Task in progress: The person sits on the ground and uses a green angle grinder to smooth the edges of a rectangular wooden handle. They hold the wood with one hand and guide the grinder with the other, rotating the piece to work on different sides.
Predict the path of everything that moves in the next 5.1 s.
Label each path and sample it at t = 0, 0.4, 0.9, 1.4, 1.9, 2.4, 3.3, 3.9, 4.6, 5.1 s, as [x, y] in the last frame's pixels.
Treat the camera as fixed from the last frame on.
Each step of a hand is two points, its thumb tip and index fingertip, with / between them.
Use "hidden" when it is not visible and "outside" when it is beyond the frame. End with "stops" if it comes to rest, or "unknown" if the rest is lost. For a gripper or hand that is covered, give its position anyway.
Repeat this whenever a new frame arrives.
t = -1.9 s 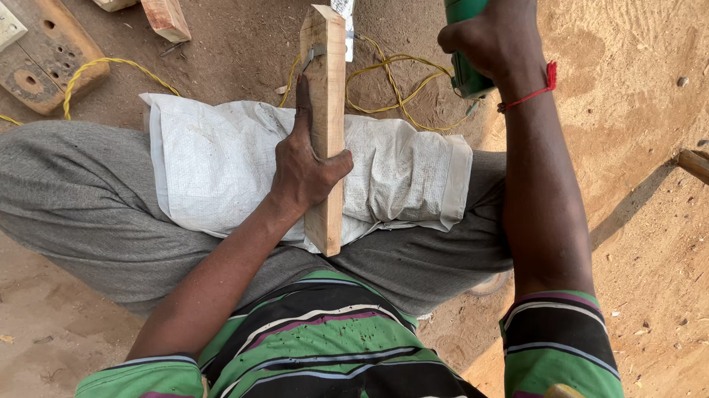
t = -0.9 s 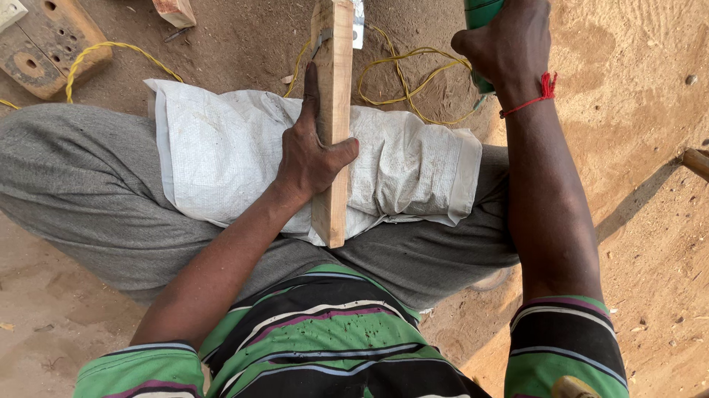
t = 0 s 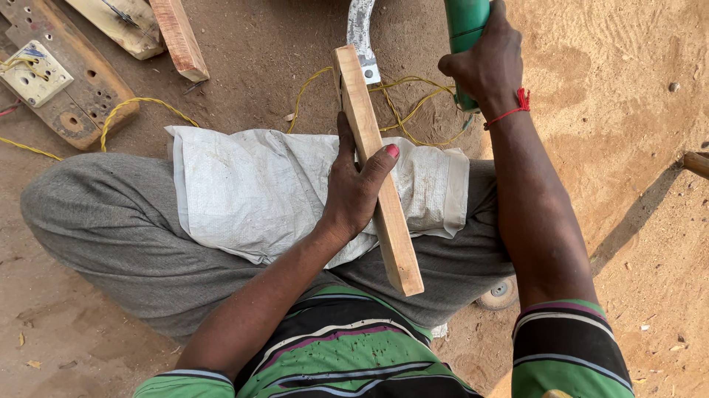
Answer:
green angle grinder: [466, 24] [438, 41] [412, 50] [411, 48] [416, 39] [397, 37] outside [373, 52] [380, 37] [384, 23]
wooden handle with curved blade: [377, 171] [360, 167] [330, 158] [328, 162] [334, 172] [340, 179] [332, 173] [299, 162] [308, 167] [316, 175]
left hand: [392, 154]/[342, 113] [375, 157]/[334, 113] [346, 152]/[309, 104] [342, 152]/[309, 106] [348, 156]/[332, 127] [351, 159]/[342, 140] [341, 160]/[321, 123] [313, 155]/[293, 110] [318, 154]/[316, 137] [326, 160]/[324, 143]
right hand: [451, 63]/[484, 6] [428, 85]/[448, 29] [426, 112]/[431, 57] [417, 111]/[425, 60] [413, 92]/[430, 46] [405, 96]/[422, 46] [414, 56]/[441, 12] [394, 112]/[396, 59] [391, 106]/[400, 59] [398, 92]/[414, 49]

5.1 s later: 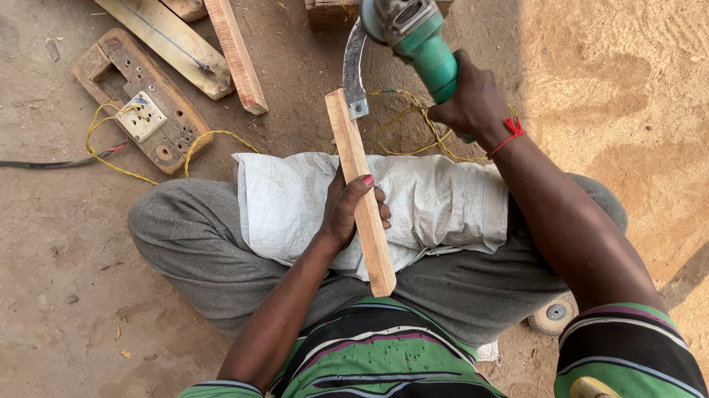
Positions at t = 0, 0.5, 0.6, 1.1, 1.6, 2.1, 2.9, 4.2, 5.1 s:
green angle grinder: [423, 50] [443, 27] [476, 9] outside [501, 1] outside [409, 27] outside [404, 40]
wooden handle with curved blade: [360, 193] [363, 194] [363, 191] [228, 20] [173, 15] [182, 18] [172, 12] outside outside
left hand: [369, 180]/[368, 164] [373, 182]/[364, 162] [373, 175]/[363, 155] [119, 65]/[126, 13] [181, 10]/outside outside outside outside outside
right hand: [439, 113]/[454, 71] [445, 95]/[469, 53] [465, 73]/[491, 38] [525, 43]/[542, 12] [478, 69]/[496, 36] [432, 35]/outside [413, 92]/[435, 54] [435, 51]/[458, 7] [406, 106]/[424, 69]

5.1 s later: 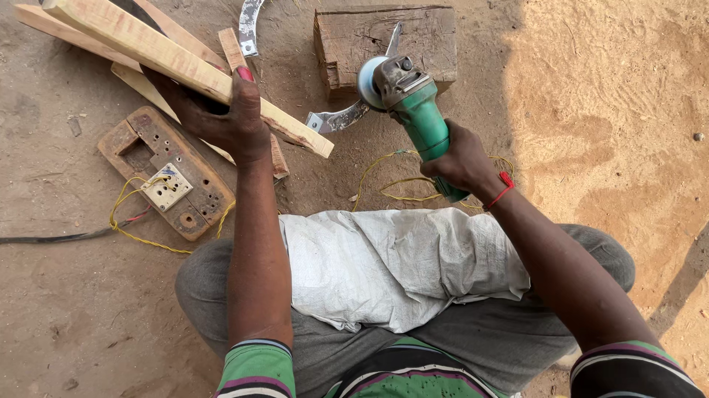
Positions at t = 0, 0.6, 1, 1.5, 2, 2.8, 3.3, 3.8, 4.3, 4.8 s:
green angle grinder: [419, 114] [471, 62] [443, 140] [440, 112] [461, 86] [416, 88] [407, 119] [436, 42] [392, 141] [392, 149]
wooden handle with curved blade: [197, 75] [280, 174] [421, 245] [433, 254] [435, 256] [185, 115] [185, 111] [185, 116] [221, 131] [252, 125]
left hand: [243, 84]/[149, 65] [357, 160]/[280, 127] [450, 264]/[457, 266] [457, 270]/[459, 270] [458, 268]/[457, 267] [215, 110]/[160, 98] [214, 102]/[149, 90] [226, 108]/[169, 89] [309, 145]/[249, 116] [326, 150]/[267, 119]
right hand: [425, 169]/[435, 136] [469, 119]/[477, 89] [467, 196]/[455, 156] [455, 165]/[457, 128] [466, 139]/[476, 111] [420, 142]/[429, 112] [417, 174]/[423, 144] [439, 101]/[450, 74] [420, 199]/[420, 163] [418, 206]/[420, 172]

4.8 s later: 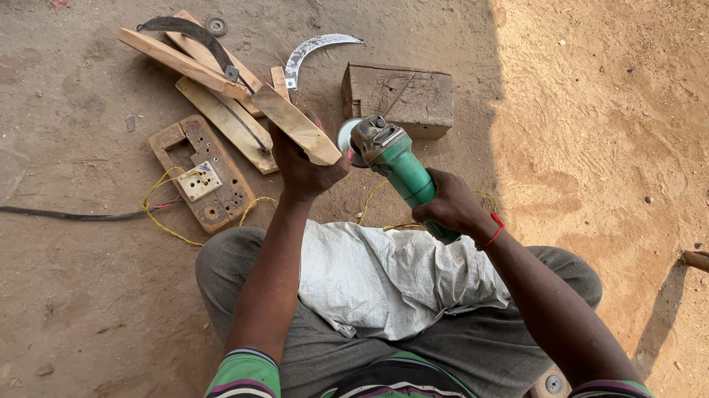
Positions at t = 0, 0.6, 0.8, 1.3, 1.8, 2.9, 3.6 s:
green angle grinder: [399, 168] [412, 160] [413, 158] [417, 165] [415, 165] [444, 137] [419, 166]
wooden handle with curved blade: [297, 125] [256, 128] [292, 151] [374, 197] [265, 129] [258, 138] [290, 148]
left hand: [349, 154]/[310, 121] [313, 132]/[271, 113] [347, 161]/[306, 121] [387, 194]/[359, 151] [282, 122]/[238, 110] [253, 117]/[254, 117] [250, 121]/[249, 125]
right hand: [418, 215]/[420, 191] [419, 212]/[420, 179] [430, 213]/[429, 180] [436, 218]/[431, 186] [419, 212]/[424, 189] [453, 182]/[467, 158] [433, 215]/[446, 186]

